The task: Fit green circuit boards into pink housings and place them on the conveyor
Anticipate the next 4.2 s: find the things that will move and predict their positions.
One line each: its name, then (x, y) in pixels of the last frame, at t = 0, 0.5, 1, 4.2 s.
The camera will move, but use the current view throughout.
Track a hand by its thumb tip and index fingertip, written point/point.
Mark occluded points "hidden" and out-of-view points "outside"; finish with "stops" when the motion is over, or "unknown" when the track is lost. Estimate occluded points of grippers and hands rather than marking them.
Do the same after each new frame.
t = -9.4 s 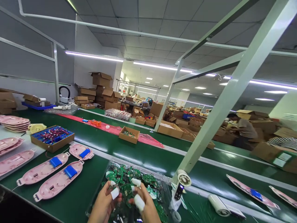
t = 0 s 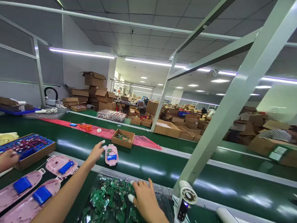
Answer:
pink housing with blue battery: (30, 204) (30, 204) hidden outside
small green circuit board: hidden (133, 181) (133, 190) outside
right hand: (138, 197)/(132, 187) (134, 187)/(131, 182) (139, 203)/(136, 190) outside

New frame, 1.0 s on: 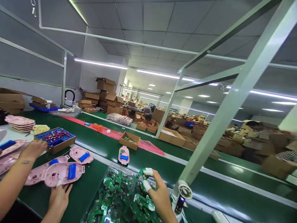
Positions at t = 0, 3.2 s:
small green circuit board: (142, 175) (120, 219)
right hand: (146, 183)/(143, 175) (133, 220)/(130, 210)

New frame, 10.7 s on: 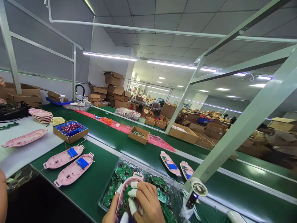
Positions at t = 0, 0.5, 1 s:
pink housing with blue battery: (129, 201) (129, 203) (129, 208)
small green circuit board: (128, 195) (129, 197) (128, 204)
right hand: (136, 197)/(132, 197) (141, 202)/(141, 189) (136, 203)/(129, 191)

